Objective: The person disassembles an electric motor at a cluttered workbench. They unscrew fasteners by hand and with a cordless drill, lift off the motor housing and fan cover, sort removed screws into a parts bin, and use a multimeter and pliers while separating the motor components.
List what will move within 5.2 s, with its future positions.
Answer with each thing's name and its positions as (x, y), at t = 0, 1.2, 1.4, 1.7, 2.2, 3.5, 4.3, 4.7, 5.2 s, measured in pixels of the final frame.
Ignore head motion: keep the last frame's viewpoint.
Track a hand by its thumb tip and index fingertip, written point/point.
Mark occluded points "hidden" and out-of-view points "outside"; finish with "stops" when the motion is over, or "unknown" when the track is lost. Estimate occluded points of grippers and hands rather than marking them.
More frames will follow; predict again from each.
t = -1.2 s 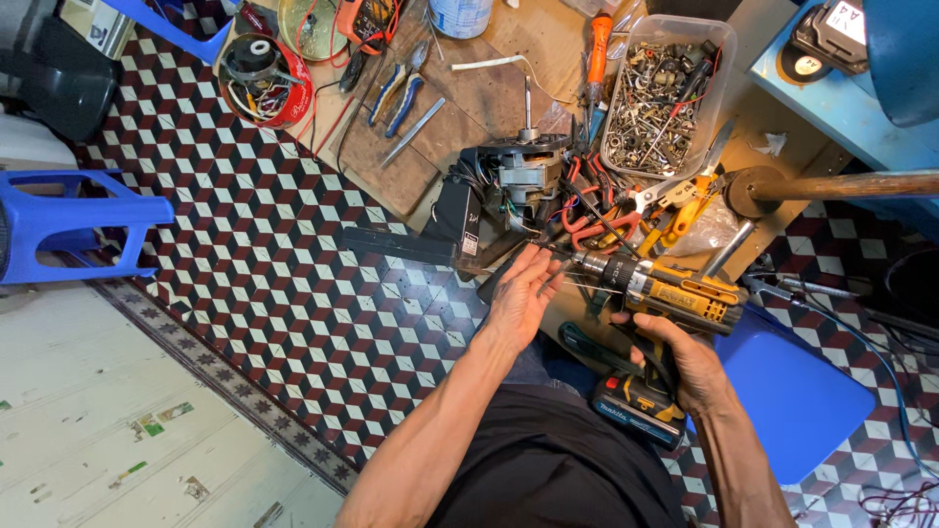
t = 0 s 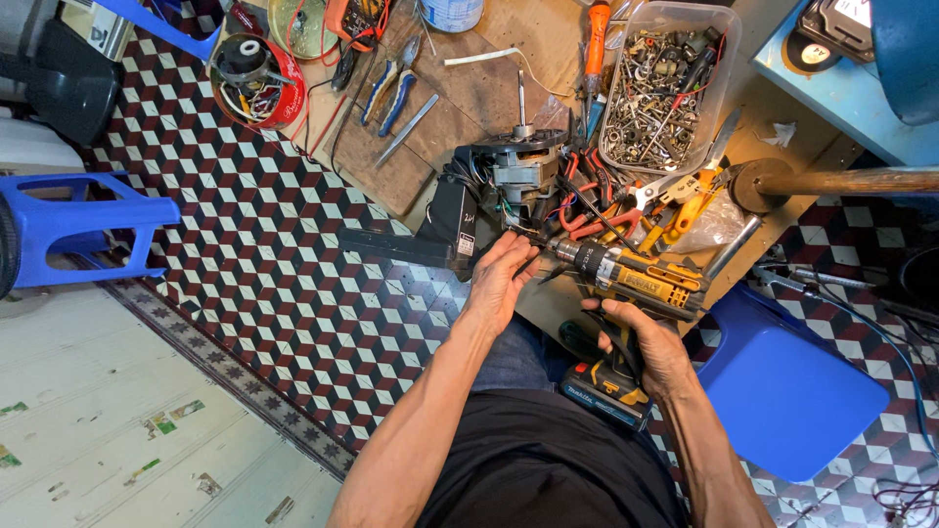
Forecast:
yellow and black cordless drill: (640, 285) (646, 271) (649, 270) (650, 269) (646, 271) (643, 271) (643, 274) (641, 274) (755, 332)
left hand: (521, 248)/(515, 232) (506, 253)/(500, 227) (506, 252)/(499, 226) (507, 255)/(500, 228) (507, 257)/(500, 230) (503, 244)/(507, 243) (503, 246)/(504, 240) (500, 262)/(497, 238) (507, 246)/(499, 222)
right hand: (610, 304)/(596, 298) (618, 291)/(610, 295) (621, 288)/(605, 280) (624, 288)/(611, 280) (621, 290)/(615, 298) (612, 294)/(607, 306) (607, 299)/(596, 305) (606, 299)/(591, 304) (713, 325)/(705, 302)

